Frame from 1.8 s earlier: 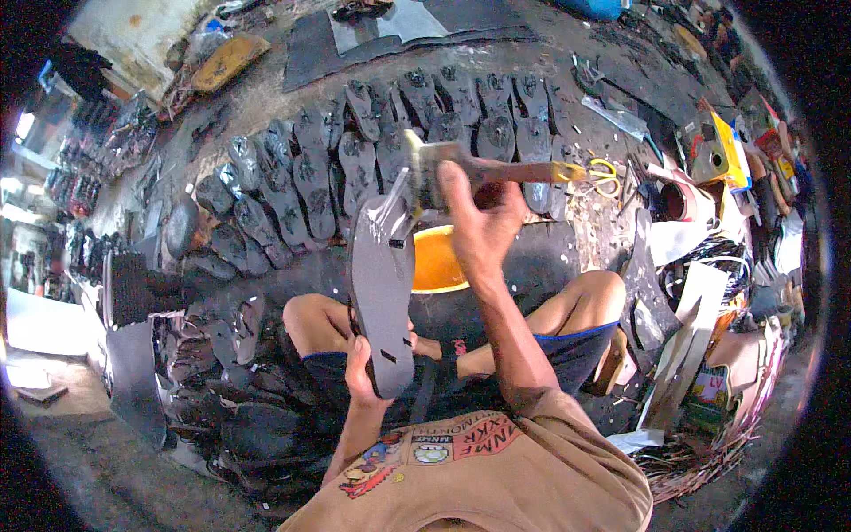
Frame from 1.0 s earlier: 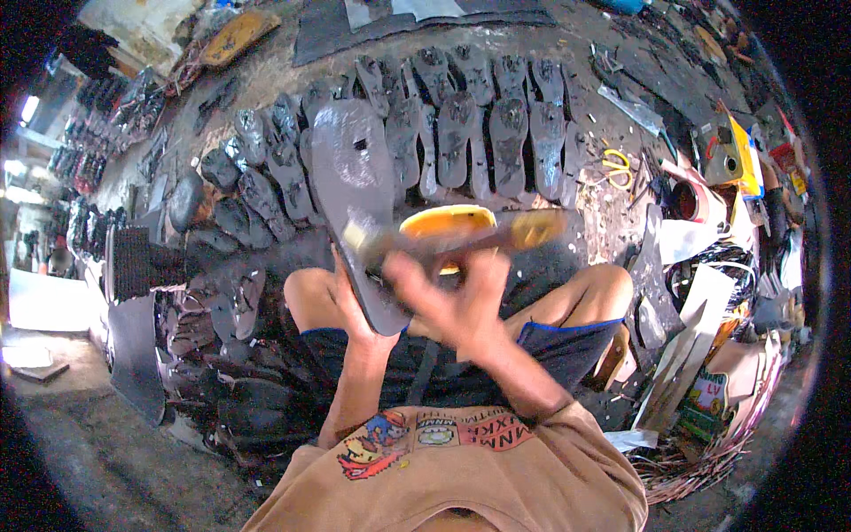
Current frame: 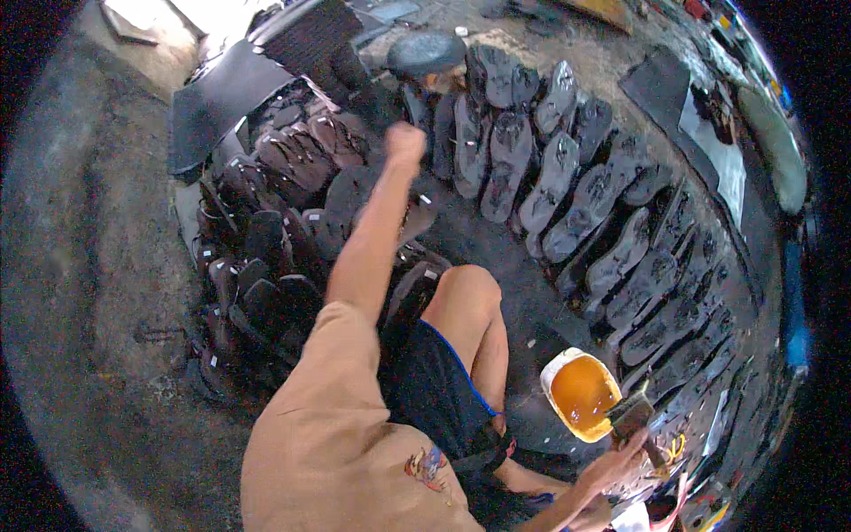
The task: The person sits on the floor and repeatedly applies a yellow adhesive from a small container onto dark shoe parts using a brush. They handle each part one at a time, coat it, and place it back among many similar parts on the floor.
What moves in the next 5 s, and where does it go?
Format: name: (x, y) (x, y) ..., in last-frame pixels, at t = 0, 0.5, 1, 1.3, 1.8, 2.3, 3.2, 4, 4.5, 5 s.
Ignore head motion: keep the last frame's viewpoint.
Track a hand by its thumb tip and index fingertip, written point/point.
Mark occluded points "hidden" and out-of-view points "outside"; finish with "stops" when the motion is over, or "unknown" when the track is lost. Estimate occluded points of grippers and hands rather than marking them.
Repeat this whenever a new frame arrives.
wide brush with yellow-tipped handle: (638, 426) (608, 420) (586, 452) (644, 481) (652, 438) (622, 461) (633, 463) (608, 419) (643, 460) (636, 448)
dark flip-flop sandal: hidden hidden (500, 345) (536, 321) (585, 428) (626, 392) (432, 81) (499, 160) stops
dark flip-flop sandal: (409, 225) (409, 225) (409, 225) (409, 225) (409, 225) (409, 225) (409, 225) (441, 241) (516, 338) (569, 372)
left hand: (410, 129)/(406, 130) (293, 146)/(286, 139) (399, 357)/(441, 321) (477, 344)/(488, 313) (534, 412)/(556, 410) (552, 395)/(597, 396) (410, 88)/(423, 84) (409, 269)/(409, 216) (493, 355)/(510, 348) (535, 398)/(562, 393)
right hand: (643, 434)/(640, 435) (609, 427)/(618, 426) (598, 452)/(603, 448) (650, 480)/(651, 471) (655, 424)/(654, 422) (605, 449)/(614, 449) (633, 453)/(637, 451) (612, 425)/(619, 424) (645, 458)/(643, 449) (643, 431)/(645, 435)

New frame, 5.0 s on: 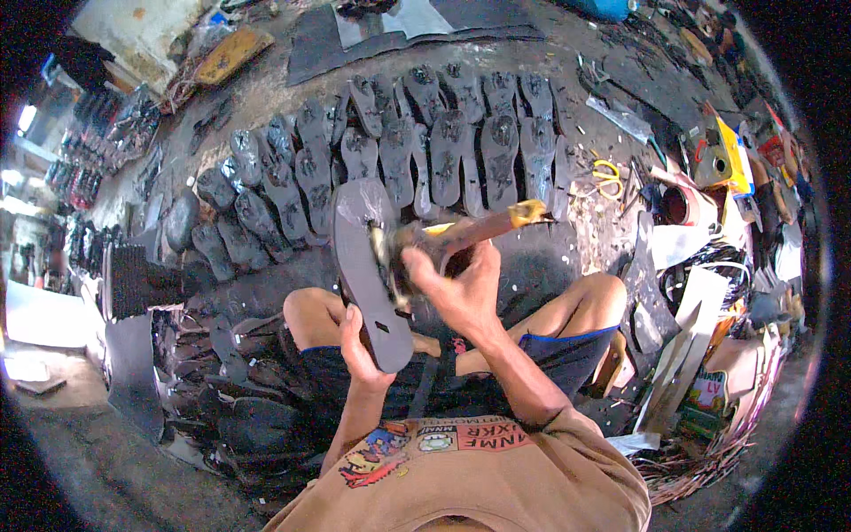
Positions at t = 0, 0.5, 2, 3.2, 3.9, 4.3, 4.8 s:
wide brush with yellow-tipped handle: (445, 239) (422, 299) (490, 226) (497, 229) (533, 220) (464, 230) (451, 262)
dark flip-flop sandal: (370, 273) (351, 232) hidden hidden hidden hidden hidden
dark flip-flop sandal: hidden hidden (221, 349) (322, 322) (370, 271) (385, 263) (368, 238)
left hand: (347, 313)/(379, 287) (323, 291)/(356, 259) (238, 363)/(212, 363) (332, 359)/(324, 337) (343, 297)/(371, 280) (359, 301)/(391, 280) (342, 295)/(363, 253)
right hand: (418, 229)/(439, 225) (380, 300)/(407, 281) (494, 230)/(504, 221) (490, 233)/(496, 231) (522, 217)/(523, 214) (437, 222)/(456, 212) (397, 287)/(423, 264)

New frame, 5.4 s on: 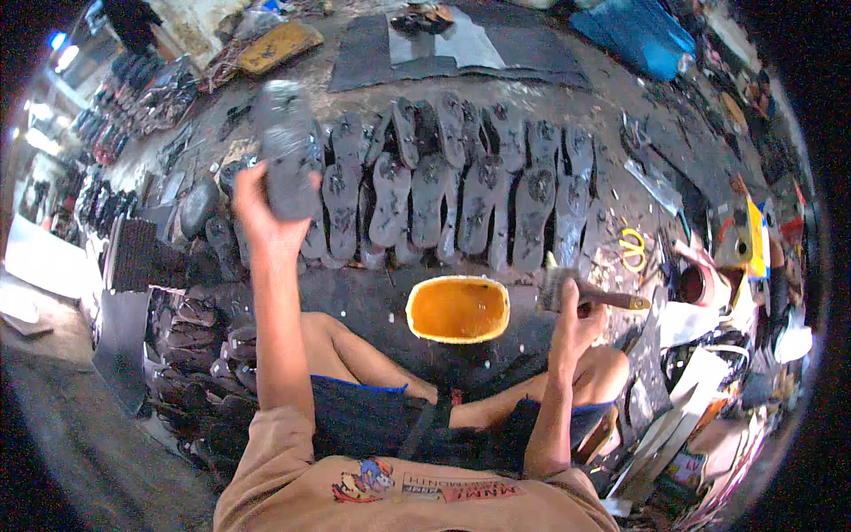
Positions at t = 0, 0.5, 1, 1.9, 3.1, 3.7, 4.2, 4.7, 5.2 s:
wide brush with yellow-tipped handle: (585, 294) (592, 304) (488, 298) (564, 285) (445, 352) (590, 290) (592, 294) (480, 305) (533, 319)
dark flip-flop sandal: (289, 149) (359, 141) stops
dark flip-flop sandal: hidden hidden (286, 343) (333, 364) (365, 279) (288, 145) (316, 156) stops
dark flip-flop sandal: hidden hidden hidden hidden hidden hidden hidden (213, 333) (331, 362)
left hand: (261, 167)/(282, 154) (341, 252)/(332, 236) (280, 340)/(282, 322) (314, 394)/(317, 371) (343, 330)/(380, 305) (270, 154)/(290, 147) (250, 273)/(244, 270) (234, 355)/(216, 348) (332, 395)/(312, 380)
right hand: (565, 288)/(573, 287) (584, 296)/(591, 296) (489, 303)/(496, 293) (590, 283)/(576, 274) (405, 345)/(431, 330) (577, 283)/(582, 284) (590, 288)/(592, 291) (488, 310)/(498, 303) (531, 315)/(538, 314)

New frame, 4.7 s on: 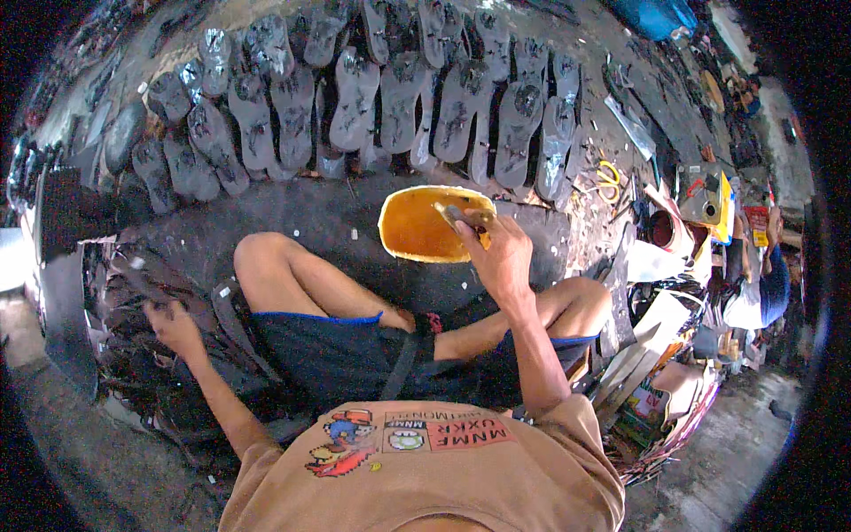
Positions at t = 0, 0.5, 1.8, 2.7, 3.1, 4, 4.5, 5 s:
wide brush with yellow-tipped handle: (465, 219) (521, 239) (492, 194) (495, 254) (543, 232) (472, 212) (511, 254) (552, 186)
dark flip-flop sandal: (149, 282) (292, 293) (363, 254) (336, 197) (188, 74) (239, 47) stops
dark flip-flop sandal: hidden hidden hidden hidden hidden (232, 325) (276, 290) (348, 241)
left hand: (175, 302)/(155, 298) (296, 334)/(270, 320) (339, 322)/(370, 276) (289, 269)/(318, 228) (161, 100)/(175, 84) (269, 353)/(234, 340) (268, 346)/(245, 306) (319, 282)/(342, 257)
right hand: (476, 226)/(486, 218) (520, 234)/(525, 234) (456, 190)/(478, 184) (421, 262)/(443, 245) (536, 226)/(540, 223) (474, 218)/(483, 212) (529, 240)/(523, 237) (541, 184)/(537, 169)

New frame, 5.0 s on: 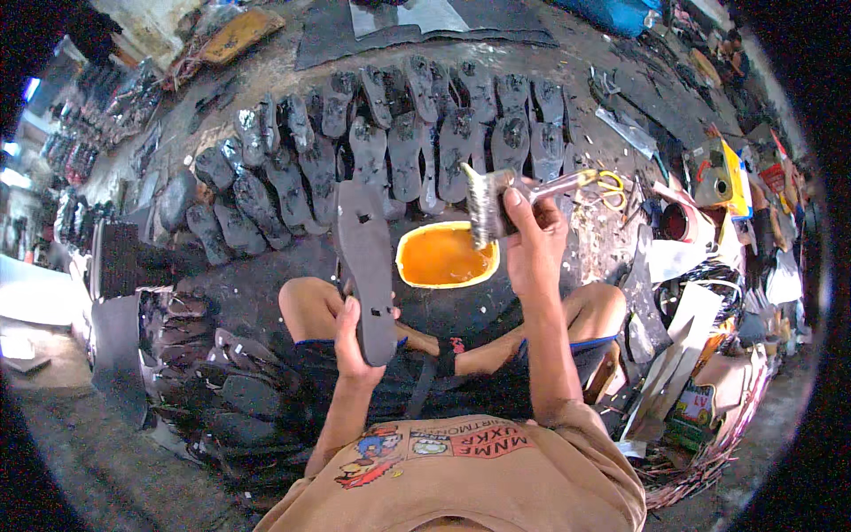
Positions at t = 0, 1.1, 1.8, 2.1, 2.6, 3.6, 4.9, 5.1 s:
wide brush with yellow-tipped handle: (519, 197) (443, 290) (617, 234) (597, 225) (496, 231) (536, 216) (456, 255) (437, 277)
dark flip-flop sandal: (366, 271) (338, 226) (422, 67) hidden hidden (454, 85) stops
dark flip-flop sandal: hidden hidden hidden hidden (268, 441) (308, 325) (344, 252) (359, 238)
left hand: (345, 305)/(365, 287) (332, 289)/(353, 250) (407, 62)/(422, 61) (432, 150)/(426, 140) (278, 437)/(257, 448) (306, 373)/(290, 343) (342, 306)/(351, 268) (327, 292)/(359, 261)
right hand: (506, 196)/(505, 186) (400, 288)/(426, 267) (613, 220)/(611, 221) (596, 228)/(593, 225) (496, 232)/(509, 226) (560, 211)/(550, 204) (418, 261)/(438, 251) (390, 295)/(416, 270)

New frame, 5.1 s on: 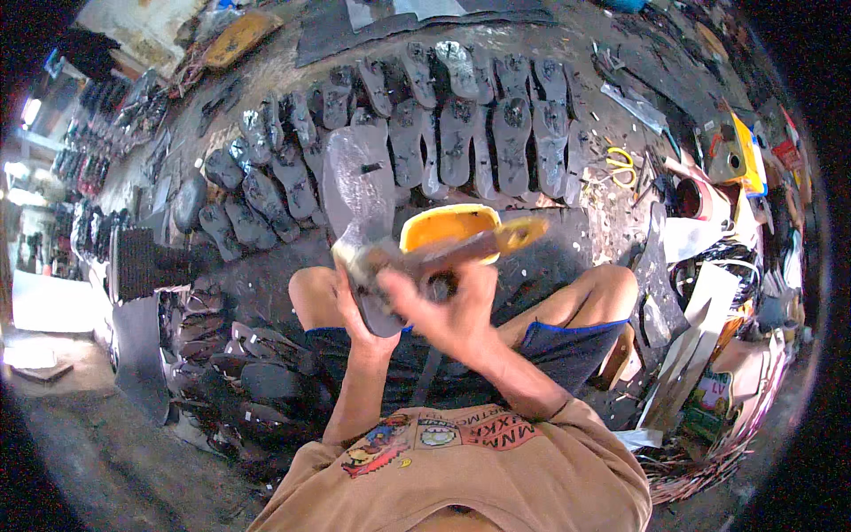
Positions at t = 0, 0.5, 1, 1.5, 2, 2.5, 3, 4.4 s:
wide brush with yellow-tipped handle: (436, 259) (610, 218) (625, 219) (487, 217) (534, 240) (483, 183) (440, 180) (557, 227)
dark flip-flop sandal: (362, 223) (397, 89) hidden hidden hidden hidden hidden hidden
dark flip-flop sandal: hidden hidden hidden (290, 393) (321, 328) (352, 275) (384, 275) (223, 166)
left hand: (331, 277)/(363, 246) (389, 107)/(395, 94) (467, 169)/(462, 154) (321, 395)/(304, 407) (317, 376)/(298, 351) (344, 301)/(369, 286) (372, 315)/(387, 287) (204, 183)/(214, 173)
right hand: (389, 278)/(415, 253) (589, 214)/(596, 208) (615, 212)/(622, 212) (484, 225)/(492, 219) (527, 237)/(533, 237) (467, 189)/(473, 177) (404, 191)/(424, 196) (536, 218)/(548, 218)

